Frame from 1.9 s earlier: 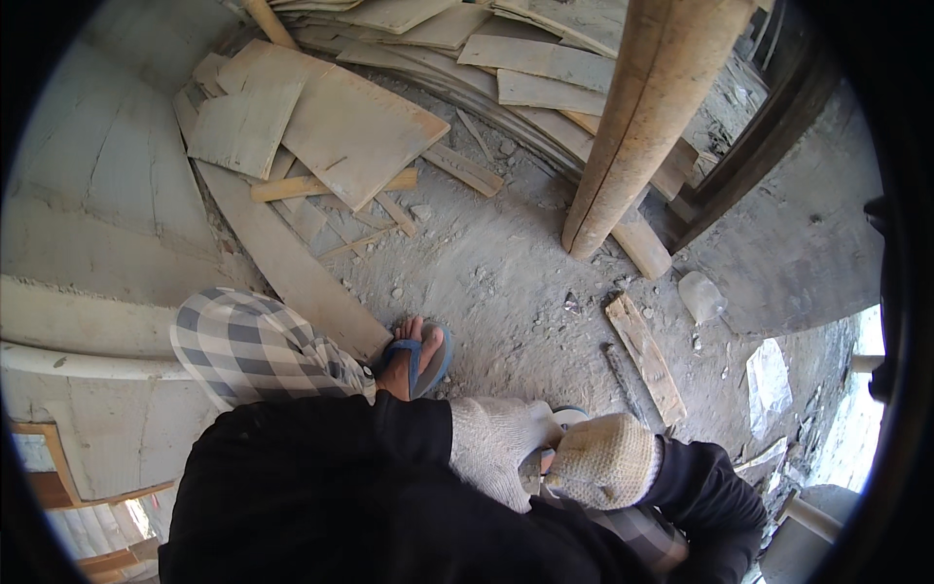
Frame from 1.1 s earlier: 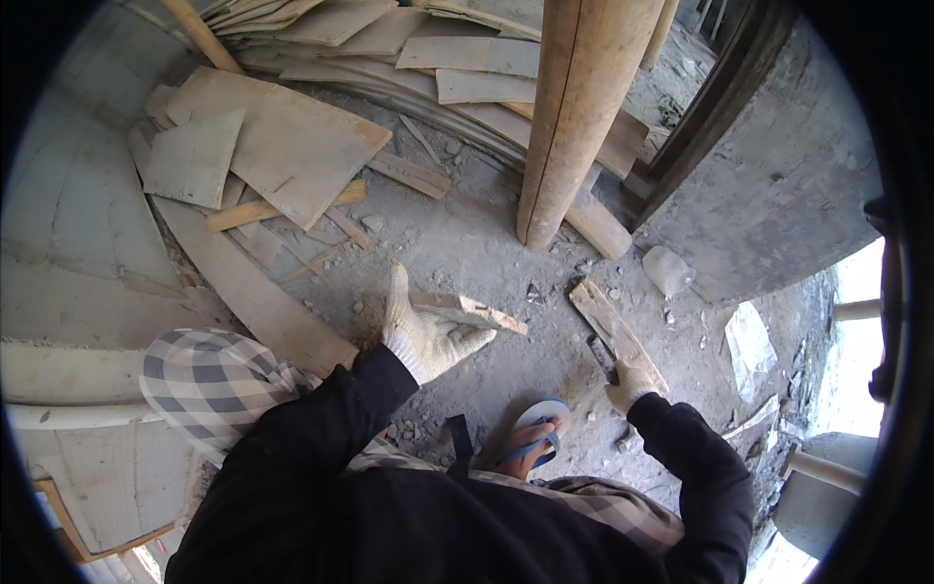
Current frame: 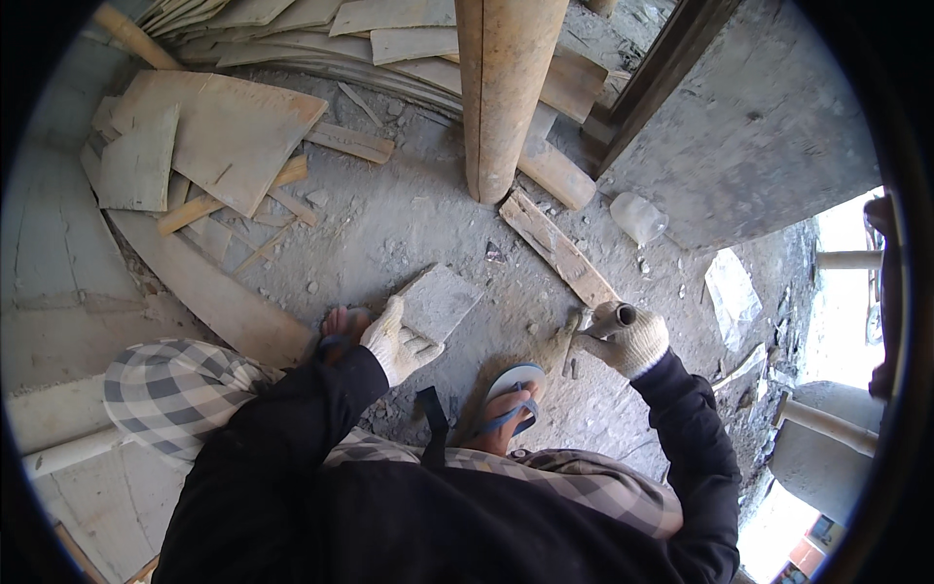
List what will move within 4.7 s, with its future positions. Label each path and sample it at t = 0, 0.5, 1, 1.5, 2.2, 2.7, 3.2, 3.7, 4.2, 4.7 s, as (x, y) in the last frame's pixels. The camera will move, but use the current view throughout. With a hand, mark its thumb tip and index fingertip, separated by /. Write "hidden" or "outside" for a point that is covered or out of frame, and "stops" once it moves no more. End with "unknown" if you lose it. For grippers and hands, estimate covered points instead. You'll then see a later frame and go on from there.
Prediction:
claw hammer: (595, 326) (597, 313) (662, 289) (673, 285) (672, 286) (684, 301) (637, 282) (663, 288) (653, 318) (638, 384)
small gray plywood piece: (438, 304) (463, 324) (512, 349) (547, 369) (535, 369) (537, 368) (531, 329) (556, 353) (524, 312) (503, 251)
left hand: (392, 298)/(418, 305) (443, 333)/(431, 306) (479, 341)/(483, 316) (516, 377)/(518, 345) (527, 401)/(545, 372) (531, 420)/(564, 372) (521, 369)/(528, 294) (545, 391)/(564, 318) (512, 290)/(521, 282) (499, 268)/(502, 240)
right hand: (583, 346)/(597, 328) (577, 337)/(575, 319) (660, 260)/(641, 255) (659, 252)/(659, 239) (671, 233)/(651, 240) (676, 268)/(661, 263) (690, 210)/(662, 219) (732, 230)/(694, 236) (650, 297)/(650, 291) (694, 440)/(639, 411)

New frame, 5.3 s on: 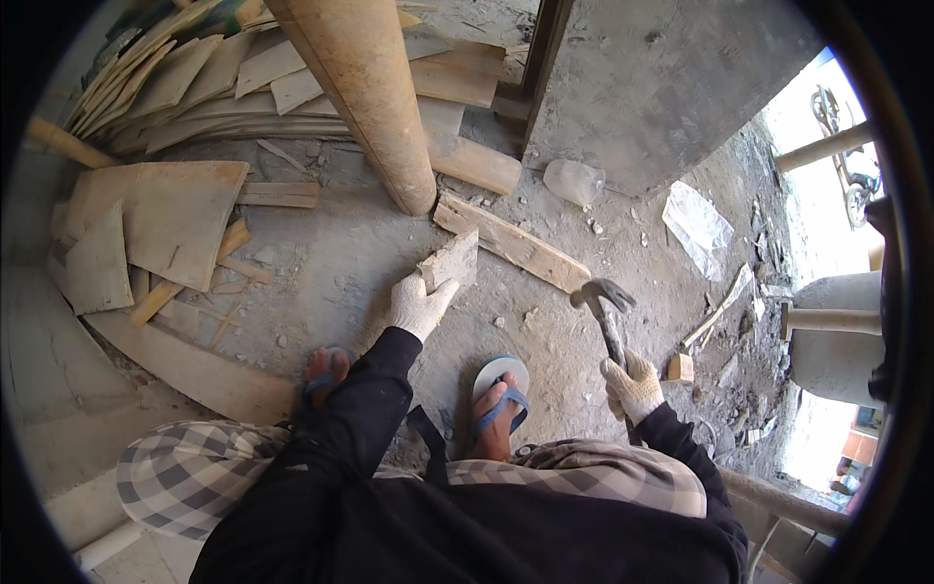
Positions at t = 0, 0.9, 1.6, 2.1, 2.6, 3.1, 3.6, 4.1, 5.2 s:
claw hammer: (614, 343) (576, 304) (643, 270) (615, 300) (648, 309) (676, 308) (617, 318) (556, 332) (599, 296)
small gray plywood piece: (451, 264) (460, 283) (474, 265) (495, 270) (491, 274) (490, 273) (491, 275) (484, 280) (495, 269)
left hand: (453, 286)/(442, 269) (476, 296)/(474, 270) (474, 286)/(471, 255) (486, 292)/(481, 266) (482, 296)/(478, 269) (479, 297)/(476, 271) (481, 295)/(477, 271) (482, 295)/(478, 275) (458, 274)/(481, 277)
right hand: (604, 361)/(604, 370) (552, 331)/(561, 320) (615, 299)/(611, 295) (592, 340)/(603, 315) (585, 351)/(589, 320) (616, 331)/(621, 328) (569, 348)/(583, 321) (558, 349)/(574, 332) (590, 321)/(593, 324)

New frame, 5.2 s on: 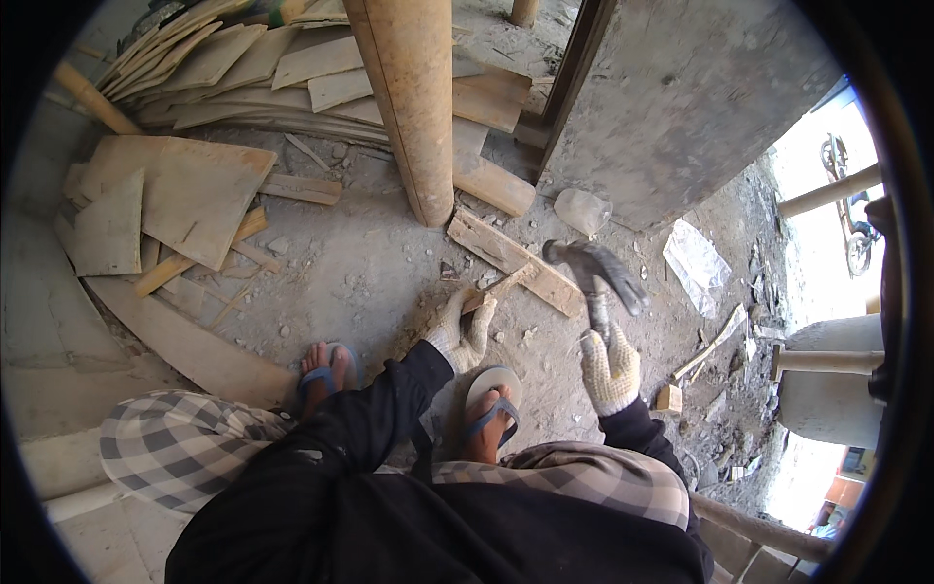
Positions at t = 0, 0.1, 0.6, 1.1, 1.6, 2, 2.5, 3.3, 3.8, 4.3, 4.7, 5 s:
claw hammer: (598, 310) (565, 321) (578, 336) (576, 357) (582, 306) (591, 315) (606, 326) (609, 348) stops
small gray plywood piece: (499, 288) (490, 287) (430, 308) (359, 60) stops
large gray plywood board: (109, 226) (109, 226) (109, 226) (109, 226) (113, 231) (112, 231) (96, 209) (232, 314) (283, 322) (340, 332) (320, 349) (311, 278)
left hand: (465, 287)/(486, 293) (460, 288)/(481, 290) (404, 286)/(421, 288) (363, 120)/(346, 122) (140, 273)/(149, 286) (124, 270)/(141, 272) (77, 257)/(93, 258) (315, 371)/(339, 371) (259, 374)/(318, 379) (366, 402)/(365, 388) (357, 421)/(372, 414) (365, 401)/(359, 380)
right hand: (587, 339)/(589, 343) (560, 348)/(571, 347) (572, 357)/(582, 365) (563, 343)/(563, 353) (548, 314)/(562, 328) (566, 312)/(584, 327) (603, 333)/(626, 339) (511, 341)/(514, 326) (415, 330)/(425, 337) (521, 389)/(512, 376) (512, 378)/(501, 370) (504, 376)/(497, 372)

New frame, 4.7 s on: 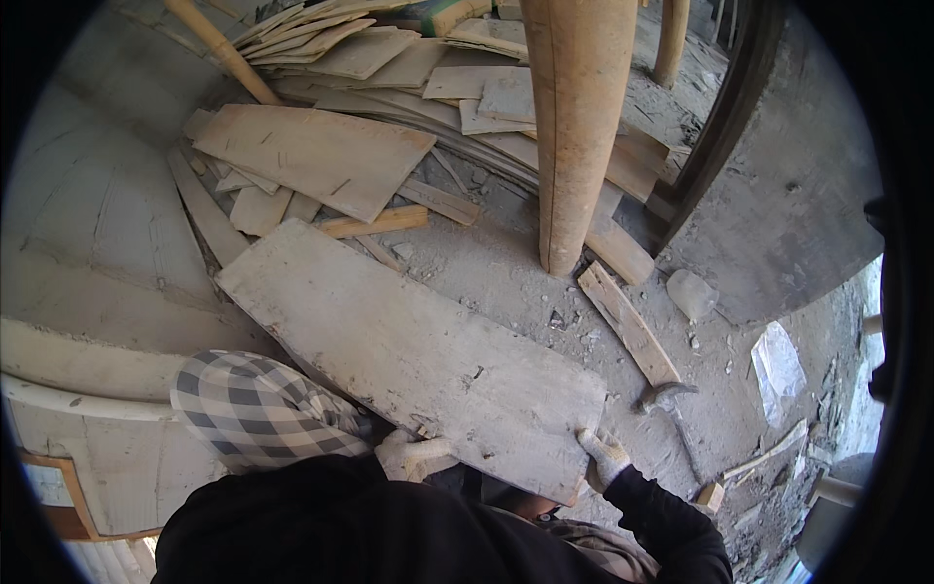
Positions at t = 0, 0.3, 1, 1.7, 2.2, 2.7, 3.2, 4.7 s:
claw hammer: (683, 434) (683, 434) (679, 407) (691, 445) (657, 490) (657, 490) (679, 486) (716, 378)
large gray plywood board: (416, 358) (428, 291) (460, 269) (460, 269) (460, 269) (460, 269) (460, 269) (512, 258)
short wooden plank: (629, 326) (629, 326) (629, 326) (629, 326) (620, 316) (536, 443) (506, 427) (518, 454)
left hand: (429, 433)/(444, 430) (446, 418)/(447, 398) (275, 267)/(285, 212) (459, 322)/(472, 308) (447, 306)/(456, 269) (472, 444)/(517, 415) (460, 413)/(450, 370) (508, 218)/(507, 145)
right hand: (582, 436)/(574, 425) (576, 431)/(570, 426) (660, 412)/(686, 393) (693, 470)/(702, 456) (649, 371)/(665, 339) (676, 396)/(670, 396) (671, 511)/(683, 507) (703, 415)/(719, 412)

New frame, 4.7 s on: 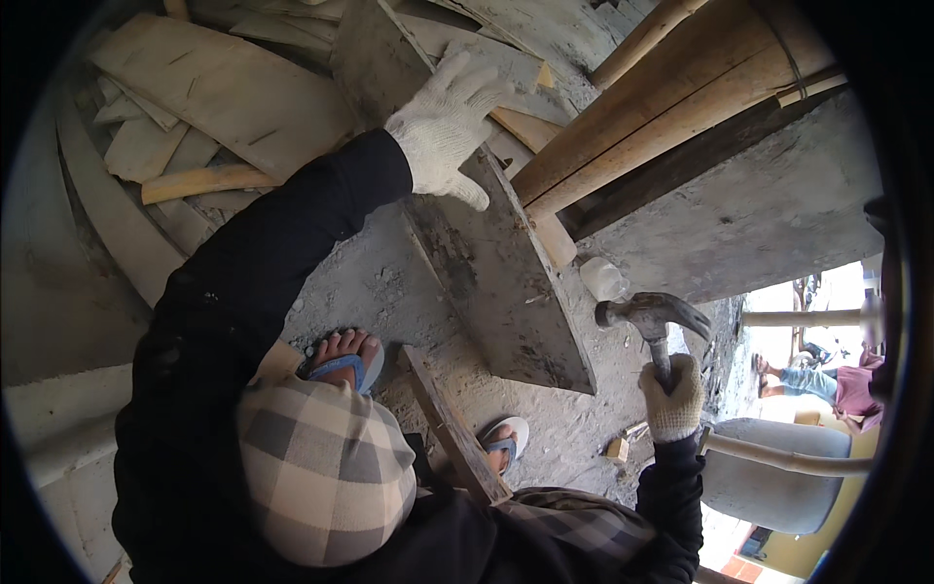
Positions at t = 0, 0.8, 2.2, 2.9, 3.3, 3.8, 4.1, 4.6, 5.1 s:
claw hammer: (660, 350) (548, 366) (582, 401) (580, 344) stops
large gray plywood board: (464, 226) (459, 190) (377, 225) (393, 256) (395, 242) (395, 240) (386, 226) (371, 221) (373, 226)
left hand: (482, 188)/(497, 116) (489, 210)/(505, 159) (336, 231)/(350, 225) (349, 273)/(367, 273) (366, 288)/(384, 290) (380, 283)/(398, 291) (375, 283)/(398, 296) (364, 268)/(370, 267) (370, 266)/(377, 269)
right hand: (643, 378)/(654, 375) (565, 381)/(589, 372) (585, 410)/(600, 406) unknown

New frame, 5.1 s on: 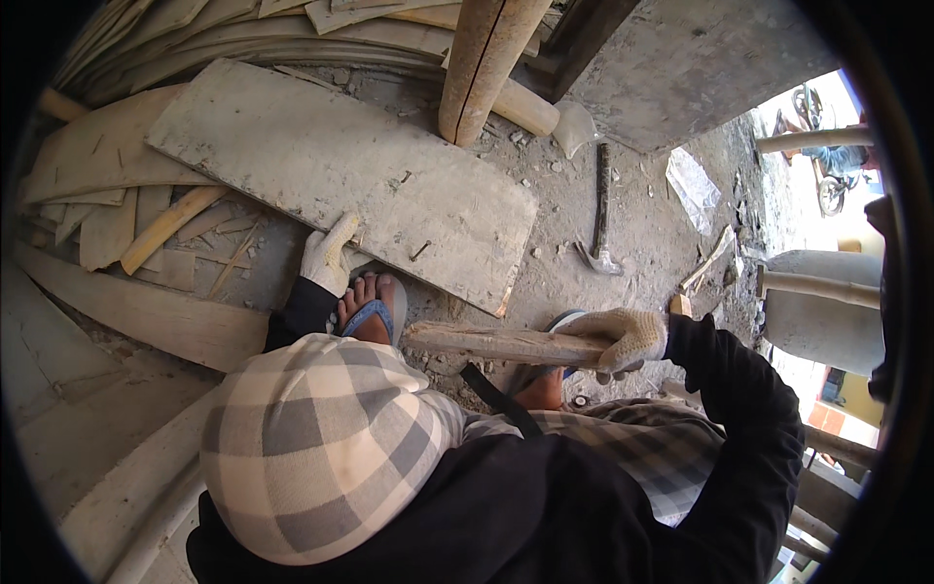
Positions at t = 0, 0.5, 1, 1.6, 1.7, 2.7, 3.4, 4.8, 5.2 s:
claw hammer: (601, 212) (601, 212) (601, 215) (572, 248) (559, 259) (472, 203) (432, 236) (617, 311) (642, 271)
large gray plywood board: (347, 178) (331, 163) stops
short wooden plank: (511, 345) (498, 272) (473, 266) (469, 268) (461, 262) (457, 267) (476, 241) stops
left hand: (353, 214)/(363, 214) (423, 327)/(424, 303) (424, 321)/(408, 306) (417, 303)/(388, 287) (431, 307)/(413, 294) (450, 311)/(431, 307) (356, 193)/(321, 174) (505, 321)/(518, 311) (485, 211)/(479, 235)
right hand: (602, 371)/(562, 340) (522, 173)/(534, 216) (597, 187)/(615, 190) (578, 257)/(565, 242) (570, 272)/(567, 254) (424, 170)/(441, 173) (402, 232)/(415, 223) (762, 332)/(695, 344) (654, 251)/(640, 275)

